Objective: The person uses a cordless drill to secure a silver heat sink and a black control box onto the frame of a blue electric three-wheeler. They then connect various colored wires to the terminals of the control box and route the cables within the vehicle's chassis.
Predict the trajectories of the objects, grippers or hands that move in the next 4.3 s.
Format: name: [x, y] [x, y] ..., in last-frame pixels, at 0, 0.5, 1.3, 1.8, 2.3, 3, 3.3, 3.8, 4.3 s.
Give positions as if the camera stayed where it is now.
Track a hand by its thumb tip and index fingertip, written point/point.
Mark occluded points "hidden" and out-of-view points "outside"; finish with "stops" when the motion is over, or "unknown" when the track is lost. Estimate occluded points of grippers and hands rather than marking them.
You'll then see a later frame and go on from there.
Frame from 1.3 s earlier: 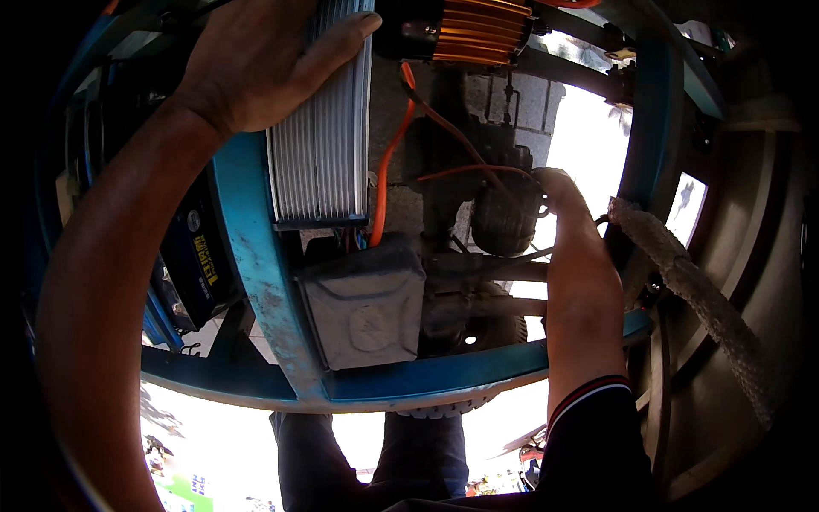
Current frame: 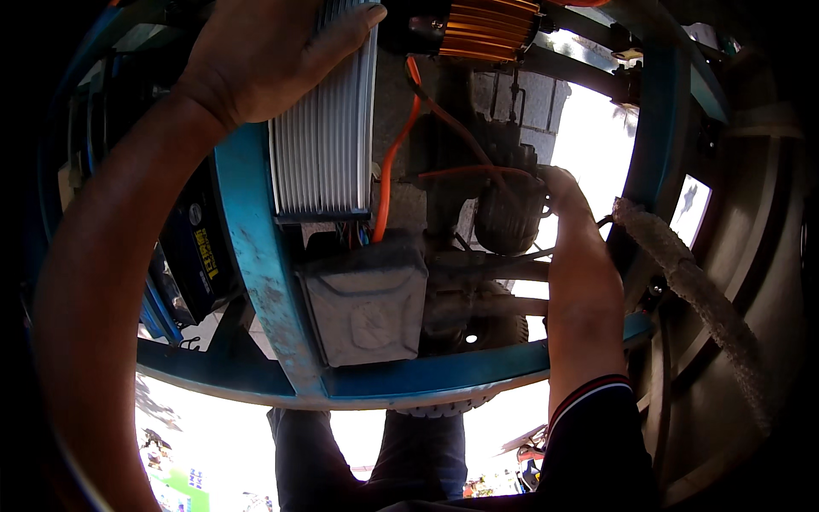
small brass-colored bolt: hidden hidden hidden hidden hidden hidden hidden [556, 132] [305, 121]
right hand: [537, 168]/[529, 169] [542, 164]/[537, 169] [537, 163]/[532, 168] [539, 167]/[534, 170] [536, 168]/[532, 173] [540, 160]/[534, 165] [543, 160]/[536, 161] [552, 135]/[550, 132] [319, 136]/[328, 133]

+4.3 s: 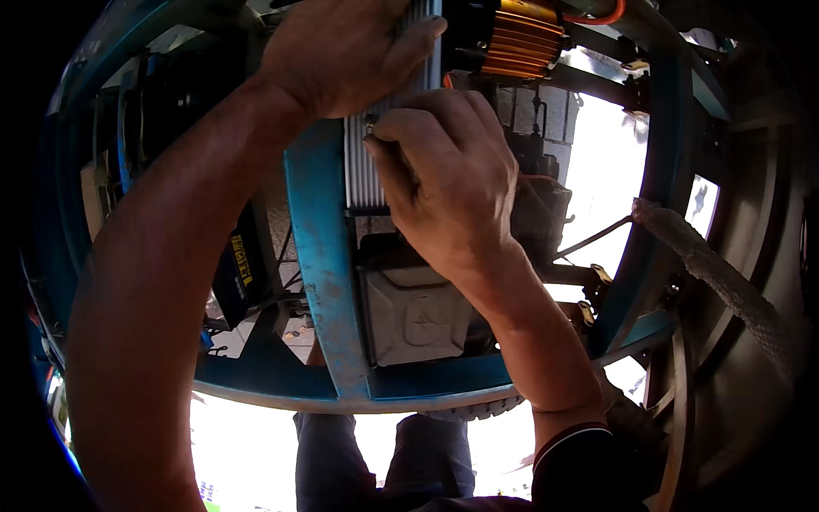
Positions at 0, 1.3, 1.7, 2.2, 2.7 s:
right hand: [383, 141]/[394, 138] [549, 184]/[552, 184] stops

